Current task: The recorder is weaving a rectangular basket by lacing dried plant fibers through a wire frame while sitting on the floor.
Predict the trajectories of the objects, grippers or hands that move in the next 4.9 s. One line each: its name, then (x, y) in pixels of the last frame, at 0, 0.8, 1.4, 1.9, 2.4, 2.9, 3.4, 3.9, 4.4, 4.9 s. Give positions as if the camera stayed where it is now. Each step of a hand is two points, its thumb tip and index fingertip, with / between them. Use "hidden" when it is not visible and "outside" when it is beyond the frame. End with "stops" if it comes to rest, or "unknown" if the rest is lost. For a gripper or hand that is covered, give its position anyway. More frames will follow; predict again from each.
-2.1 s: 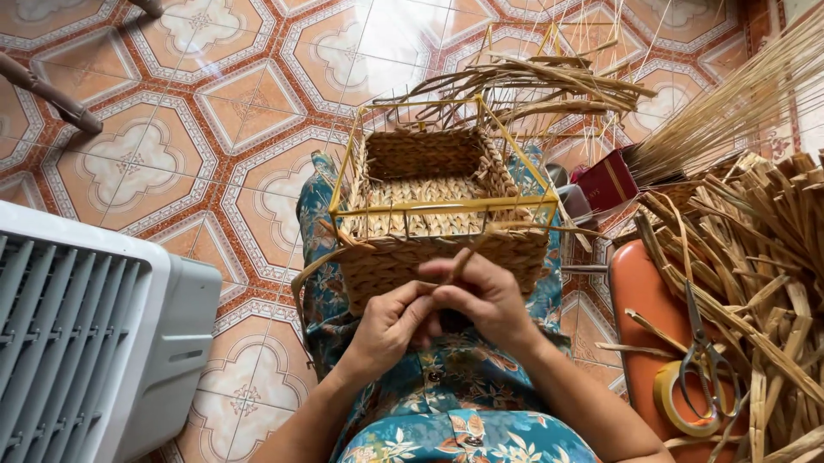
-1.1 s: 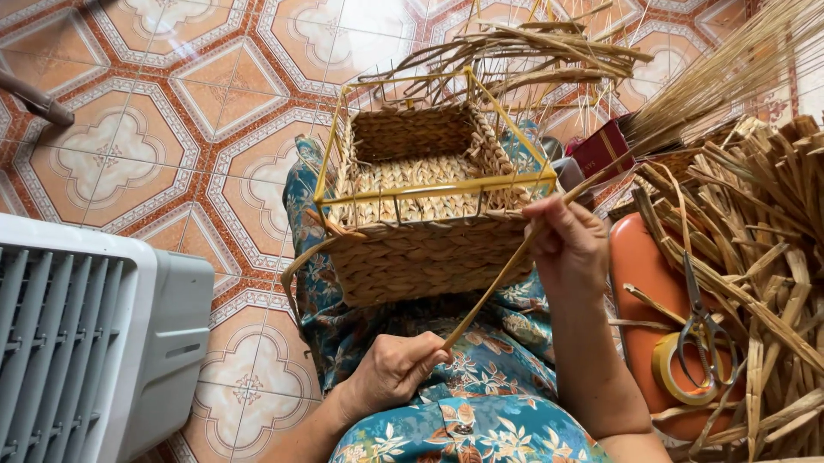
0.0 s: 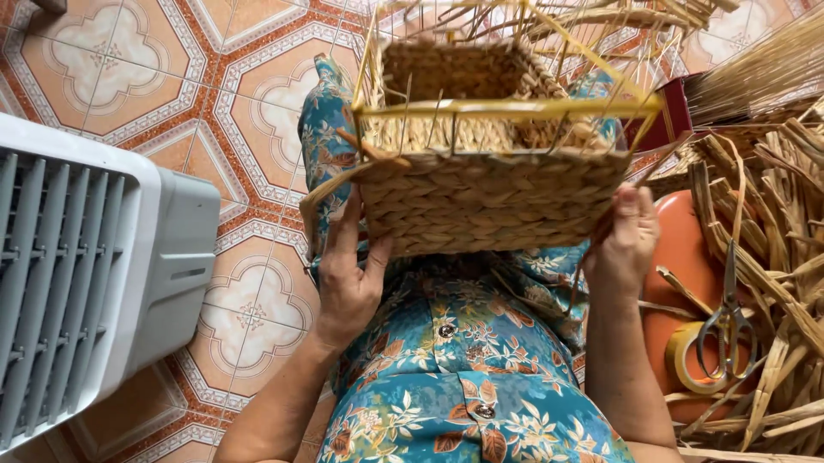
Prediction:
woven basket with yellow wire frame: (489, 135) (499, 148) (483, 135) (470, 123) (467, 135) (465, 140) (458, 133) (480, 142) (477, 149) (459, 140)
long dried fiber strand: (631, 190) (653, 191) (542, 148) (494, 130) (472, 173) (450, 185) (464, 194) (503, 246) (473, 281) (529, 232)
left hand: (387, 235)/(354, 185) (374, 243)/(375, 213) (429, 157)/(436, 118) (418, 135)/(431, 119) (427, 170)/(417, 162) (402, 217)/(392, 206) (425, 219)/(422, 202) (432, 191)/(457, 168) (446, 189)/(457, 165) (442, 184)/(447, 159)
right hand: (628, 191)/(611, 199) (643, 205)/(629, 196) (537, 159)/(562, 162) (490, 133)/(493, 120) (462, 174)/(472, 168) (442, 190)/(463, 183) (471, 204)/(475, 183) (516, 266)/(514, 246) (511, 305)/(490, 278) (571, 171)/(567, 131)

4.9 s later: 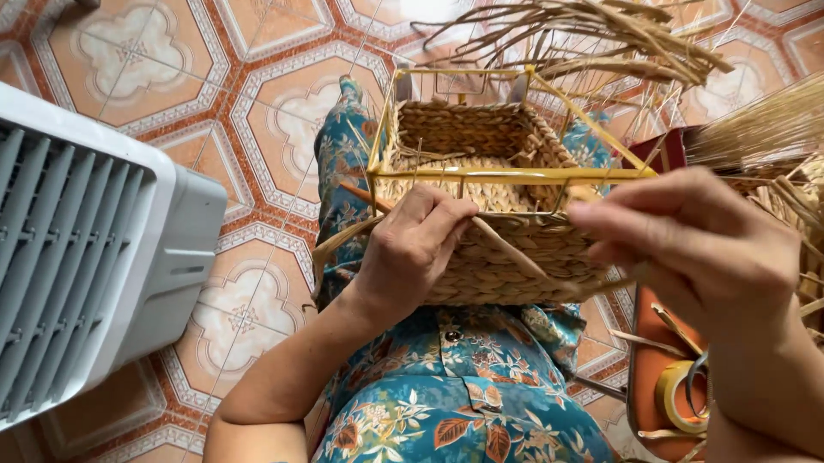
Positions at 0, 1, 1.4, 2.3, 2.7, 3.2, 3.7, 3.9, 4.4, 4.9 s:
woven basket with yellow wire frame: (489, 186) (482, 176) (489, 170) (485, 164) (489, 164) (490, 163) (489, 164) (490, 164) (490, 173) (490, 180)
long dried fiber strand: (547, 280) (547, 201) (495, 115) (495, 68) (488, 91) (498, 75) (489, 85) (495, 102) (485, 198) (432, 323)
left hand: (463, 222)/(472, 200) (458, 223)/(463, 207) (457, 224)/(461, 206) (446, 236)/(470, 205) (450, 240)/(473, 216) (450, 240)/(472, 217) (482, 235)/(471, 217) (475, 252)/(461, 241) (463, 218)/(465, 200) (462, 214)/(459, 203)
right hand: (594, 229)/(596, 194) (547, 174)/(507, 144) (506, 49)/(501, 55) (465, 129)/(467, 130) (464, 163)/(467, 161) (464, 140)/(468, 141) (468, 186)/(468, 179) (498, 152)/(480, 134) (487, 254)/(484, 229) (438, 410)/(435, 401)

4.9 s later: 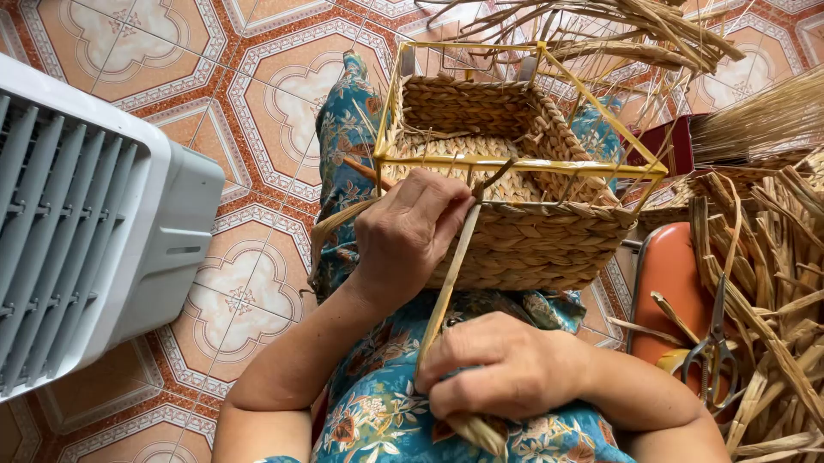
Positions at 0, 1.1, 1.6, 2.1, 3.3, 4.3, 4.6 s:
woven basket with yellow wire frame: (500, 170) (498, 175) (498, 176) (495, 169) (494, 161) (491, 152) (491, 153)
long dried fiber strand: (438, 315) (446, 309) (583, 30) (565, 22) (589, 72) (572, 186) (564, 178)
left hand: (470, 204)/(468, 193) (458, 214)/(476, 191) (460, 211)/(475, 195) (465, 206)/(465, 191) (468, 197)/(465, 185) (473, 193)/(456, 187) (471, 189)/(454, 184)
right hand: (444, 402)/(441, 393) (451, 306)/(445, 290) (603, 0)/outside outside outside (550, 63)/(528, 47) (539, 144)/(487, 131)

